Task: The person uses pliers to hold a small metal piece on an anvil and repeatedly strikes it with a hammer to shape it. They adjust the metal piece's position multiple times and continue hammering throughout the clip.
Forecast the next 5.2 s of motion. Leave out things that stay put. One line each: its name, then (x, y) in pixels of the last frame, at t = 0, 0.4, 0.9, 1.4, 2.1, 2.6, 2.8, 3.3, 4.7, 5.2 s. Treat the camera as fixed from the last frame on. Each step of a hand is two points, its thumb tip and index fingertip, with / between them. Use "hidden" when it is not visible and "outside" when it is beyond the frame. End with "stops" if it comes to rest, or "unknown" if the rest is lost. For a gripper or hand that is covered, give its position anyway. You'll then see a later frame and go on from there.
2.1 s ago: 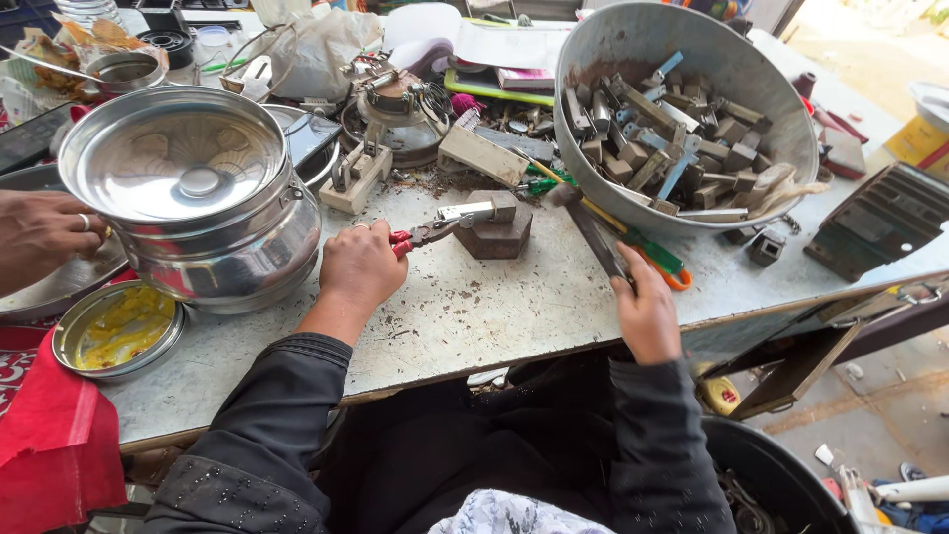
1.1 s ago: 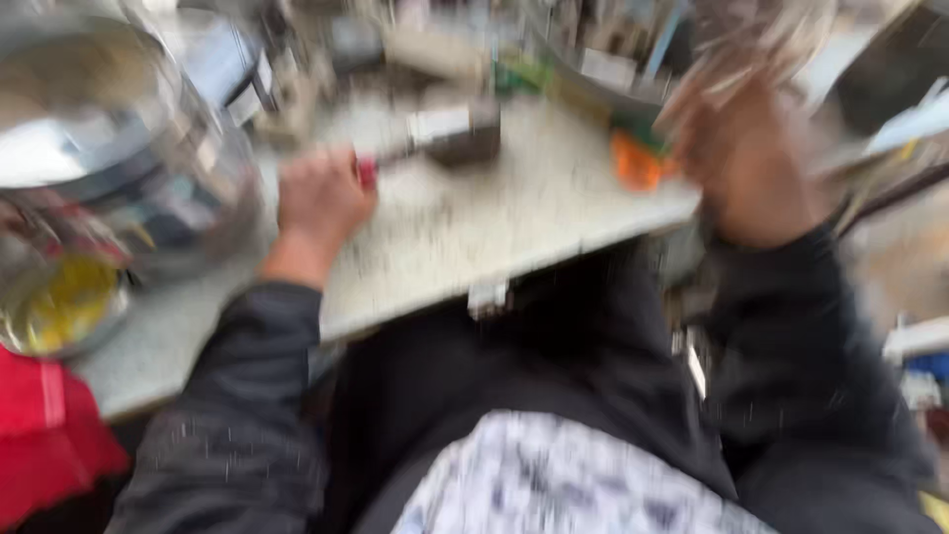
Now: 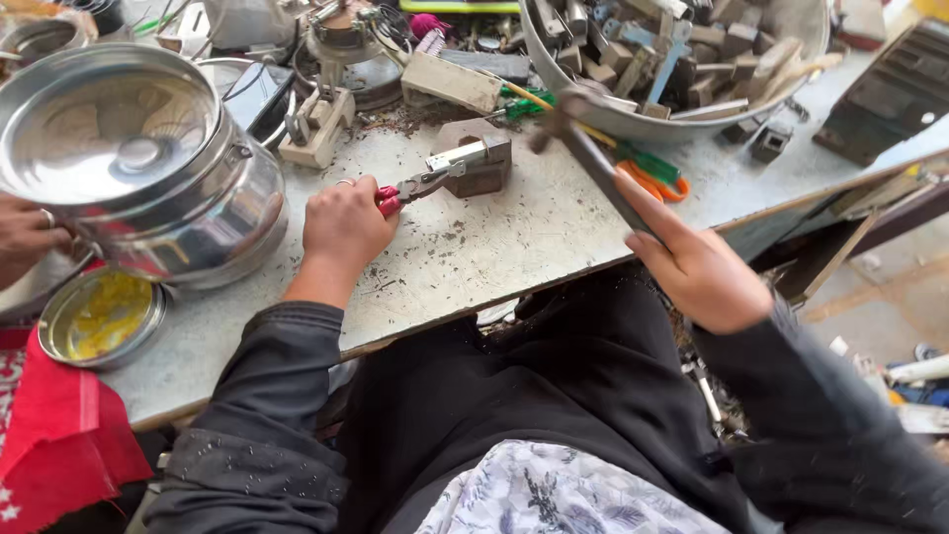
red-handled pliers: (400, 193) (407, 183) (411, 178) (403, 178) (398, 163) (411, 171) (411, 167) (409, 171) (459, 239) (455, 252)
claw hammer: (596, 160) (637, 244) (611, 80) (561, 59) (579, 189) (673, 129) (589, 164) (582, 164) (577, 170) (576, 177)
silver metal door stopper: (458, 156) (460, 150) (460, 151) (445, 153) (462, 138) (478, 154) (480, 150) (476, 150) (462, 157) (455, 171)
dark square rubber cap: (497, 147) (486, 134) (482, 137) (467, 141) (498, 134) (515, 150) (517, 144) (513, 144) (459, 121) (450, 138)
left hand: (395, 209)/(370, 204) (418, 191)/(378, 222) (422, 179)/(378, 226) (410, 182)/(369, 230) (379, 164)/(370, 159) (388, 153)/(385, 151) (383, 146)/(383, 142) (380, 145)/(381, 145) (468, 224)/(478, 248) (460, 235)/(474, 257)
right hand: (632, 246)/(622, 177) (666, 306)/(654, 251) (653, 202)/(636, 139) (594, 151)/(579, 115) (600, 250)/(599, 197) (648, 182)/(662, 134) (611, 225)/(606, 172) (605, 214)/(601, 164) (574, 209)/(573, 185) (605, 207)/(602, 174)

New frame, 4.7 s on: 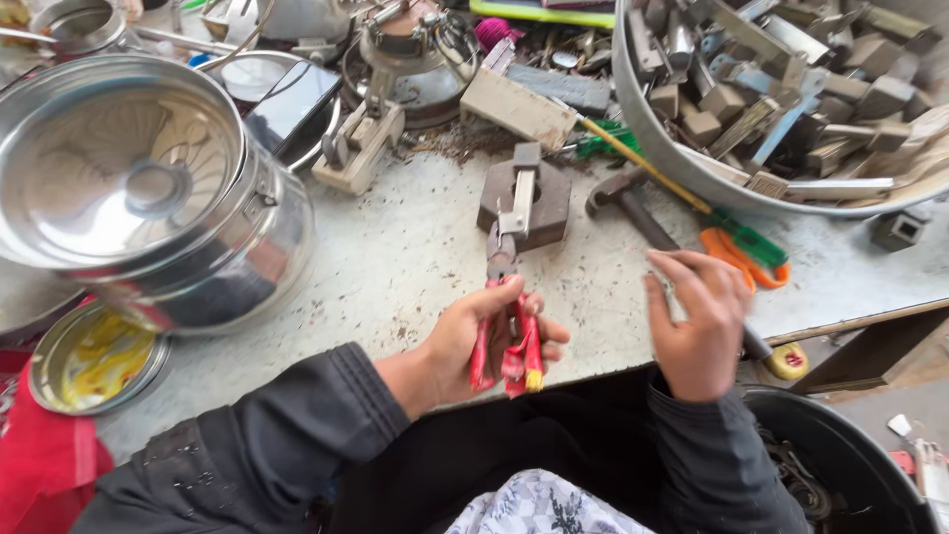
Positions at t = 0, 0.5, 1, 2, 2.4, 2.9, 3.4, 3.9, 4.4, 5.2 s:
red-handled pliers: (503, 297) (496, 313) (521, 306) (507, 309) (494, 290) (456, 229) (447, 229) (437, 224) (444, 226) (434, 230)
claw hammer: (660, 237) (650, 231) (741, 143) (641, 193) (639, 236) (644, 241) (644, 241) (644, 241) (644, 241) (526, 282)
silver metal door stopper: (522, 199) (511, 217) (526, 208) (512, 213) (521, 152) (551, 194) (536, 194) (515, 183) (522, 191) (524, 182)
dark square rubber cap: (526, 156) (512, 176) (523, 165) (510, 174) (528, 97) (607, 175) (584, 179) (555, 172) (566, 177) (556, 173)
left hand: (515, 279)/(524, 312) (504, 293)/(518, 326) (533, 292)/(550, 325) (528, 293)/(535, 328) (514, 290)/(515, 306) (448, 235)/(442, 222) (439, 240)/(428, 226) (430, 235)/(413, 224) (433, 235)/(417, 224) (426, 239)/(411, 231)
right hand: (646, 282)/(652, 255) (679, 274)/(683, 236) (765, 249)/(799, 191) (674, 267)/(672, 206) (662, 280)/(661, 243) (655, 283)/(667, 245) (658, 284)/(674, 247) (654, 289)/(673, 252) (650, 285)/(684, 252) (576, 365)/(564, 309)

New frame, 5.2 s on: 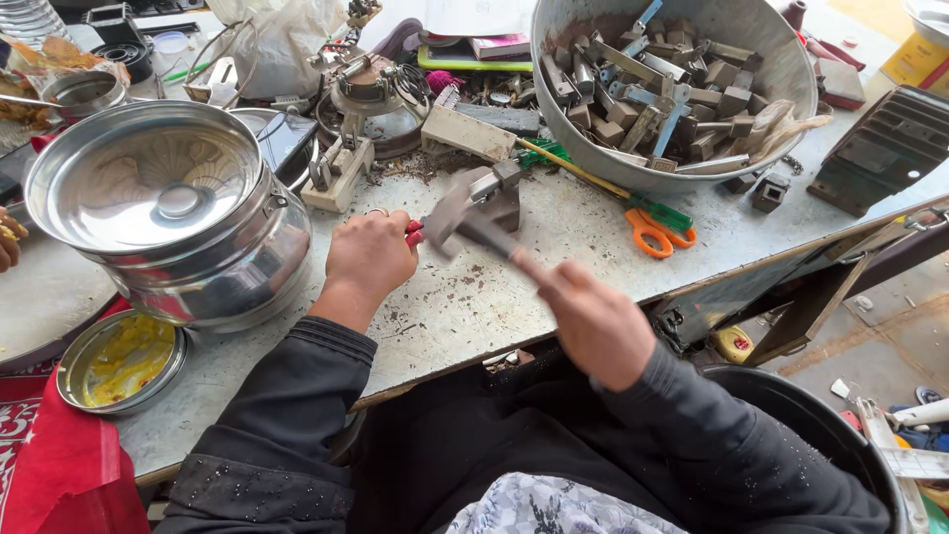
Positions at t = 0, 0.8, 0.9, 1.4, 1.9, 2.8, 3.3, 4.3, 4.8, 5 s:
red-handled pliers: (415, 231) (430, 235) (442, 219) (427, 233) (429, 238) (459, 231) (500, 176) (545, 159) (553, 164) (557, 164)
claw hammer: (497, 240) (490, 199) (459, 245) (550, 185) (584, 211) (610, 235) stops
silver metal door stopper: (483, 184) (468, 205) (485, 184) (486, 187) (497, 193) (575, 238) (565, 236) (546, 233) stops
dark square rubber cap: (507, 174) (512, 165) (512, 164) (513, 166) (529, 173) (599, 239) hidden hidden hidden hidden
left hand: (409, 239)/(396, 235) (421, 234)/(407, 237) (424, 231)/(407, 234) (419, 234)/(404, 237) (421, 241)/(408, 235) (472, 242)/(455, 194) (532, 163)/(504, 101) (577, 121)/(584, 82) (582, 151)/(599, 87) (578, 165)/(601, 100)
right hand: (545, 302)/(529, 255) (540, 258)/(508, 213) (541, 286)/(493, 248) (589, 239)/(572, 196) (593, 242)/(597, 199) (492, 272)/(494, 223) (503, 248)/(515, 194) (537, 264)/(537, 221) (530, 261)/(526, 232) (528, 261)/(532, 229)

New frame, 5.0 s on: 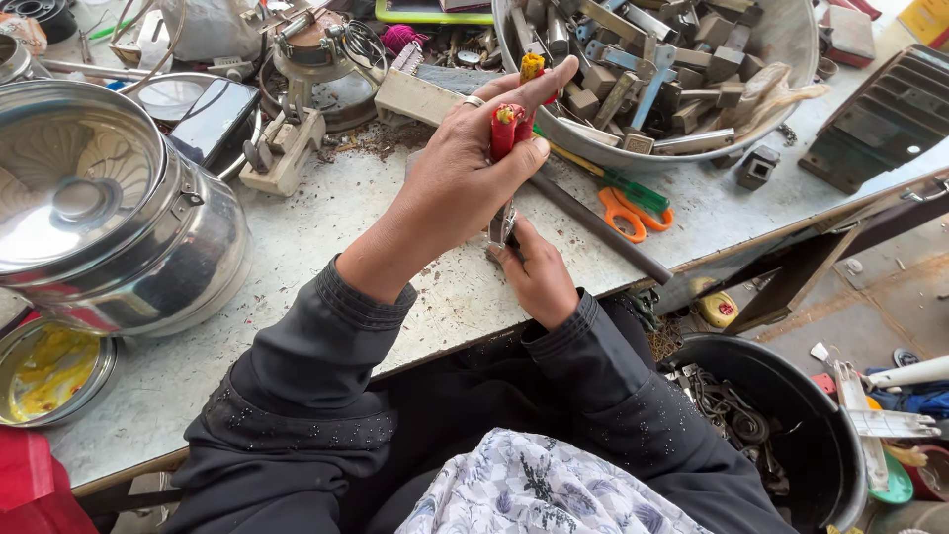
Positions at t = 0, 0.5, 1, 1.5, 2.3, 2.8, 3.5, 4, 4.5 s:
red-handled pliers: (510, 148) (512, 150) (473, 148) (407, 181) (343, 172) (324, 175) (305, 138) (302, 116) (324, 169)
claw hammer: (589, 220) (589, 220) (589, 220) (573, 205) (548, 202) (695, 213) (594, 134) (525, 213) (504, 216)
silver metal door stopper: (506, 225) (498, 228) (491, 230) (464, 220) (401, 185) (399, 197) (380, 154) (387, 168) (393, 180)
left hand: (537, 151)/(564, 67) (545, 150)/(570, 98) (465, 145)/(498, 77) (317, 136)/(395, 80) (285, 158)/(335, 100) (278, 133)/(308, 107) (247, 121)/(264, 88) (229, 110)/(263, 94) (243, 154)/(280, 150)
right hand: (494, 248)/(499, 212) (496, 246)/(495, 216) (489, 250)/(493, 210) (590, 248)/(604, 214) (584, 256)/(587, 215) (666, 207)/(660, 198) (632, 225)/(618, 178) (576, 261)/(565, 202) (541, 276)/(537, 208)

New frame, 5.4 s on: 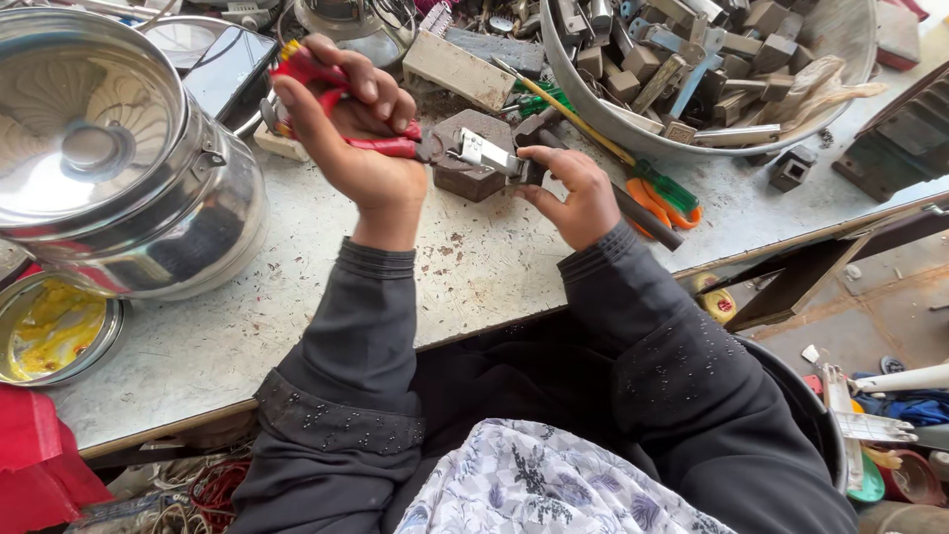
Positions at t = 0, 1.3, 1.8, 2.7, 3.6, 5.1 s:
red-handled pliers: (383, 136) (381, 128) (329, 120) (380, 114) (378, 97) (368, 88)
silver metal door stopper: (489, 154) (498, 179) (460, 150) (477, 163) (671, 113) hidden
dark square rubber cap: (531, 172) (532, 232) (707, 206) (762, 159) stops
left hand: (274, 94)/(340, 70) (257, 59)/(337, 41) (190, 71)/(260, 40) (301, 41)/(317, 8) (276, 55)/(312, 30) (261, 56)/(292, 20)
right hand: (519, 194)/(523, 153) (532, 241)/(517, 222) (681, 210)/(715, 175) (480, 207)/(487, 140) (701, 164)/(724, 112) (660, 172)/(612, 152)

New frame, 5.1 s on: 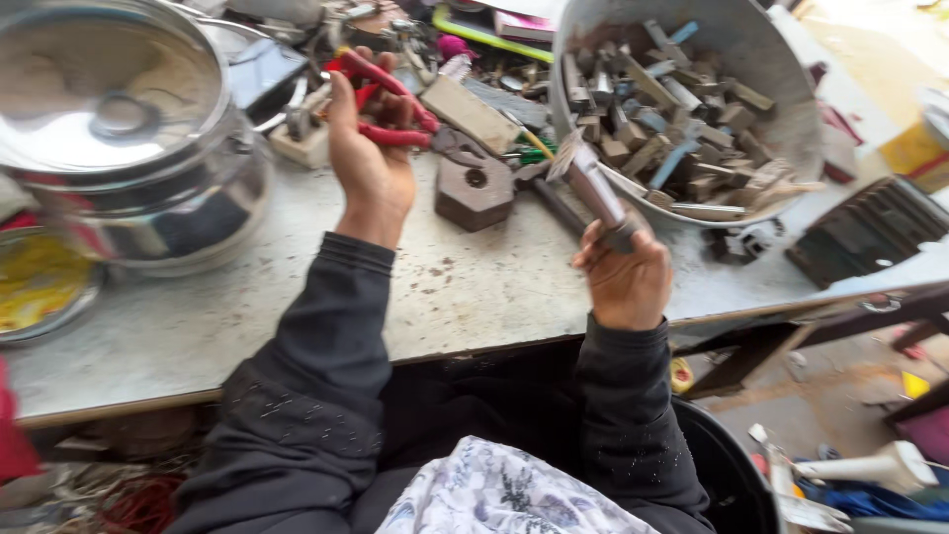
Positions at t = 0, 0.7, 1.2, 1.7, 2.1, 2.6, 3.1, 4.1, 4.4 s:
red-handled pliers: (412, 122) (415, 138) (428, 157) (506, 185) (413, 139) (462, 149) (486, 177) (461, 178) (461, 196)
metal door stopper with hinged plate and dark tip: (593, 188) (551, 228) (548, 216) (552, 213) (561, 232) (575, 245) (573, 262) (531, 257) (530, 267)
left hand: (331, 78)/(361, 56) (326, 87)/(367, 66) (354, 102)/(398, 92) (438, 127)/(482, 128) (330, 91)/(362, 121) (377, 90)/(421, 93) (417, 88)/(457, 111) (388, 84)/(476, 87) (391, 127)/(491, 141)
right hand: (647, 232)/(609, 210) (595, 253)/(572, 231) (591, 250)/(572, 226) (589, 250)/(570, 223) (607, 249)/(580, 233) (617, 249)/(590, 238) (616, 259)/(586, 248) (572, 279)/(574, 261) (579, 279)/(572, 258)

